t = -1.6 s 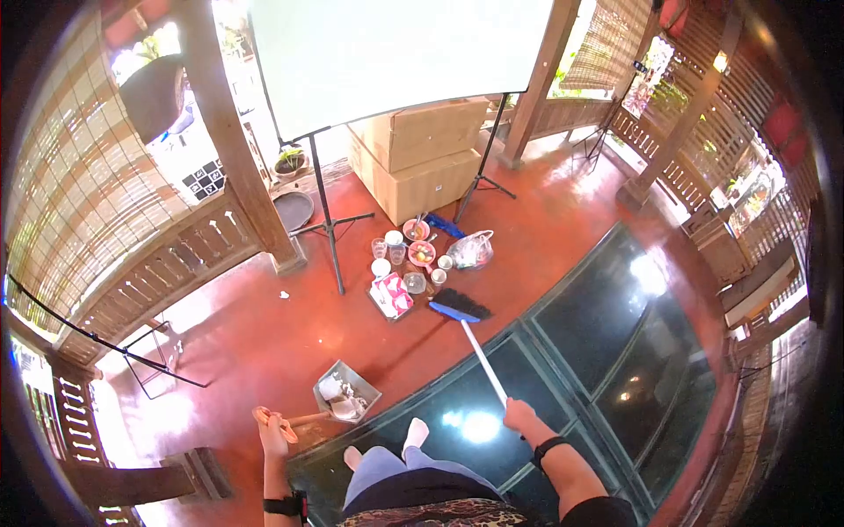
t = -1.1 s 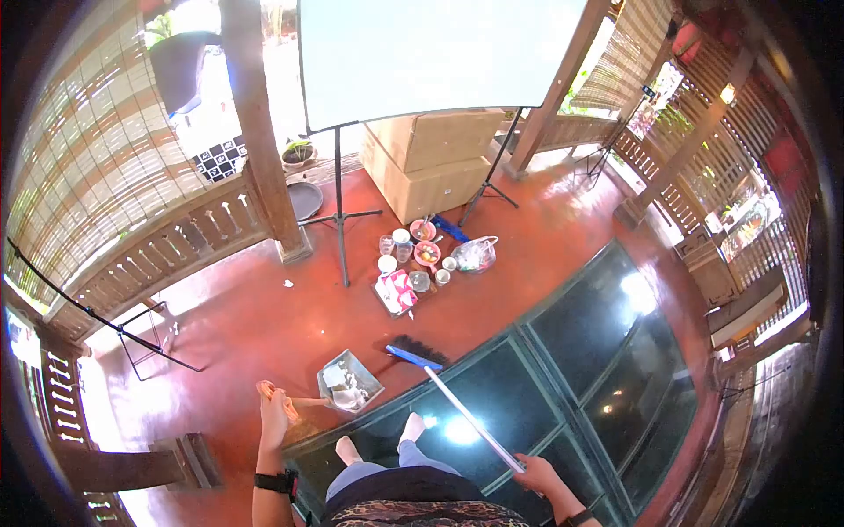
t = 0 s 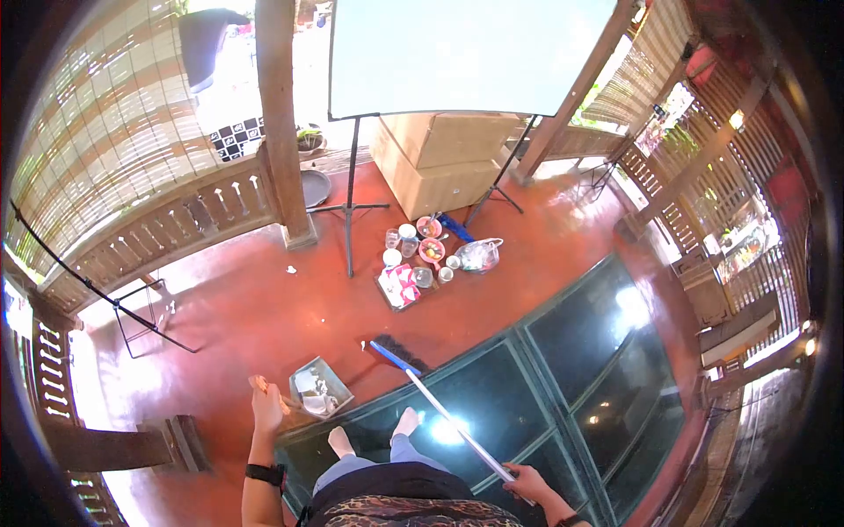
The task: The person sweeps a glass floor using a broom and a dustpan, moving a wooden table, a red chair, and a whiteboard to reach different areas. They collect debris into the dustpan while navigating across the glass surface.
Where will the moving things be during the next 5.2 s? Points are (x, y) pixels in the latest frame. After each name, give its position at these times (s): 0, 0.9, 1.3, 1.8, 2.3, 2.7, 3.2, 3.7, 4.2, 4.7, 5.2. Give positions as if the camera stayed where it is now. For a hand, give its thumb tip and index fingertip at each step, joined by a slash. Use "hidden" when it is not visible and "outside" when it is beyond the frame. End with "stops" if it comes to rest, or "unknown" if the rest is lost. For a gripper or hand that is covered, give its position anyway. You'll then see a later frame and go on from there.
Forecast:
blue broom with silver handle: (430, 398) (370, 409) (344, 362) (291, 383) (265, 317) (265, 378) (306, 394) (313, 353) (297, 493) (299, 481) outside
gray dustpan with long orange handle: (318, 390) (268, 408) (228, 429) (214, 447) (219, 455) (222, 472) (234, 491) (239, 496) outside outside outside
left hand: (271, 388)/(268, 382) (221, 426)/(216, 422) (204, 444)/(199, 440) (195, 472)/(189, 470) (215, 503)/(210, 503) (220, 513)/(216, 513) outside outside (217, 517)/(212, 518) (209, 512)/(204, 512) (214, 518)/(208, 516)
right hand: (505, 485)/(506, 467) (431, 471)/(432, 471) (388, 427)/(391, 427) (371, 414)/(369, 412) (301, 353)/(306, 349) (351, 397)/(346, 386) (417, 409)/(402, 395) (364, 384)/(365, 377) outside/(373, 511) (374, 520)/(371, 513) outside

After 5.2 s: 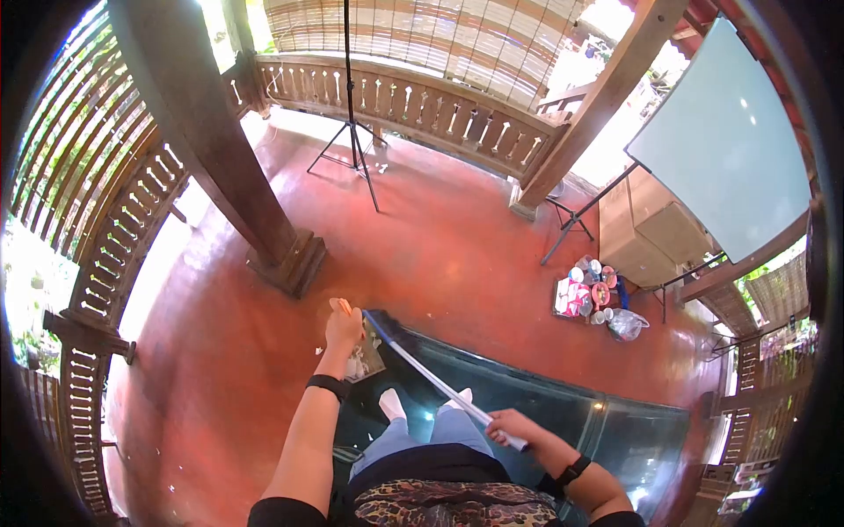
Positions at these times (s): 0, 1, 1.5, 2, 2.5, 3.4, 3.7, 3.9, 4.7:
blue broom with silver handle: (419, 368) (413, 375) (524, 398) (475, 451) (395, 477) (377, 523) outside outside outside
gray dustpan with long orange handle: (363, 357) (357, 374) (338, 409) (322, 471) (318, 472) (296, 490) (293, 496) (300, 504) outside
left hand: (354, 310)/(340, 304) (352, 323)/(337, 316) (280, 399)/(274, 394) (286, 444)/(276, 440) (288, 431)/(277, 427) (251, 450)/(248, 450) (219, 482)/(214, 475) (240, 503)/(234, 494) outside
right hand: (487, 430)/(482, 426) (501, 427)/(500, 431) (535, 451)/(535, 453) (496, 500)/(499, 499) (494, 520)/(487, 517) outside outside outside outside

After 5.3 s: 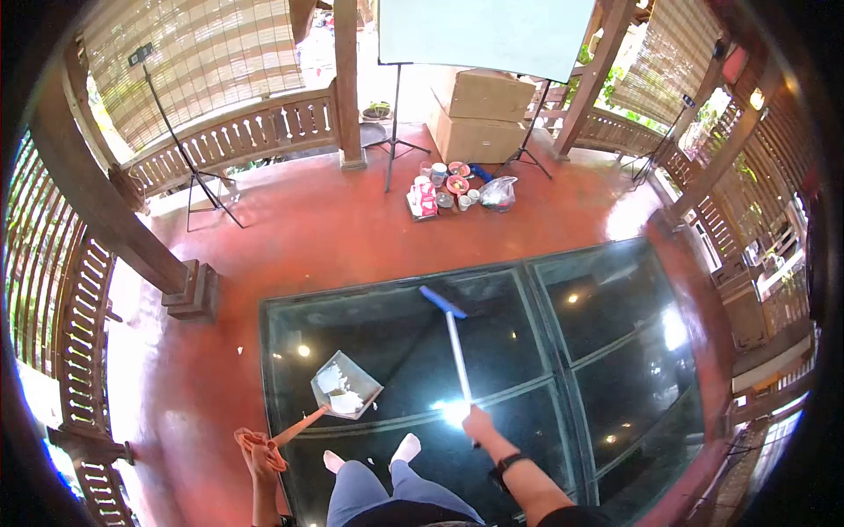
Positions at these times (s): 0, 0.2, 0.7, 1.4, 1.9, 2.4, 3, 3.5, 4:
blue broom with silver handle: (456, 347) (428, 400) (529, 394) (394, 469) (461, 477) (399, 490) (340, 448) (268, 495) (284, 501)
gray dustpan with long orange handle: (343, 387) (334, 398) (332, 405) (295, 460) (262, 485) (254, 485) (220, 500) (215, 502) (223, 507)
left hand: (262, 446)/(251, 435) (264, 436)/(255, 426) (255, 447)/(246, 436) (230, 482)/(222, 471) (213, 507)/(206, 497) (212, 509)/(205, 501) (201, 511)/(195, 505) (204, 484)/(196, 478) (198, 473)/(192, 469)
right hand: (467, 416)/(472, 413) (471, 472)/(471, 468) (531, 448)/(531, 449) outside outside outside (380, 502)/(384, 503) outside outside

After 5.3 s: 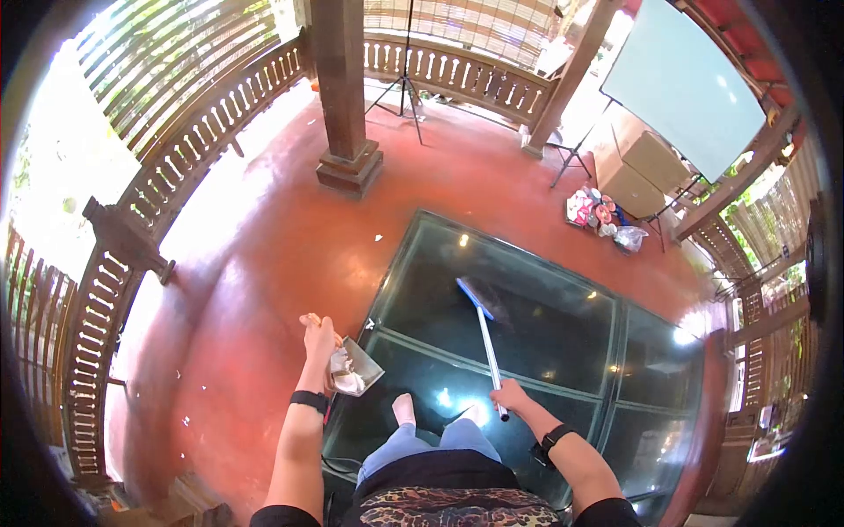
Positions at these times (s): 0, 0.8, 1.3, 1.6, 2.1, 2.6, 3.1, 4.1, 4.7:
blue broom with silver handle: (487, 340) (444, 365) (488, 380) (424, 361) (449, 260) (393, 212) (390, 321) (397, 379) (549, 438)
gray dustpan with long orange handle: (352, 370) (350, 372) (348, 373) (343, 369) (325, 337) (328, 312) (329, 338) (347, 379) (372, 419)
left hand: (324, 319)/(314, 321) (322, 320)/(309, 319) (325, 320)/(312, 321) (319, 322)/(308, 324) (288, 323)/(282, 326) (299, 298)/(290, 302) (304, 292)/(294, 295) (322, 323)/(308, 322) (313, 404)/(309, 394)
right hand: (494, 395)/(496, 397) (545, 429)/(535, 422) (495, 429)/(497, 429) (482, 401)/(472, 403) (466, 304)/(469, 309) (420, 253)/(421, 256) (457, 375)/(455, 371) (485, 416)/(471, 418) (538, 493)/(539, 490)

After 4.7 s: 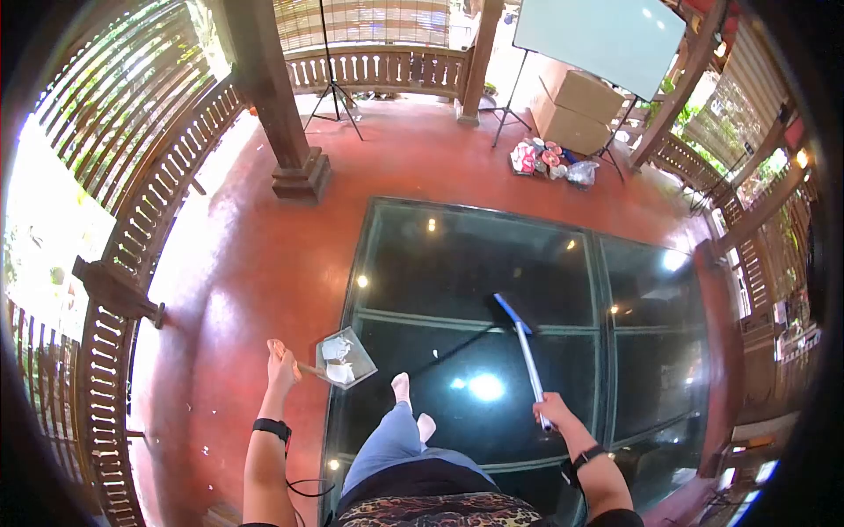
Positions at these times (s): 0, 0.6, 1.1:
blue broom with silver handle: (525, 349) (409, 403) (388, 365)
gray dustpan with long orange handle: (343, 360) (311, 390) (278, 401)
left hand: (287, 354)/(282, 346) (282, 369)/(274, 359) (252, 373)/(242, 361)
right hand: (533, 410)/(534, 408) (450, 460)/(445, 459) (397, 434)/(406, 428)

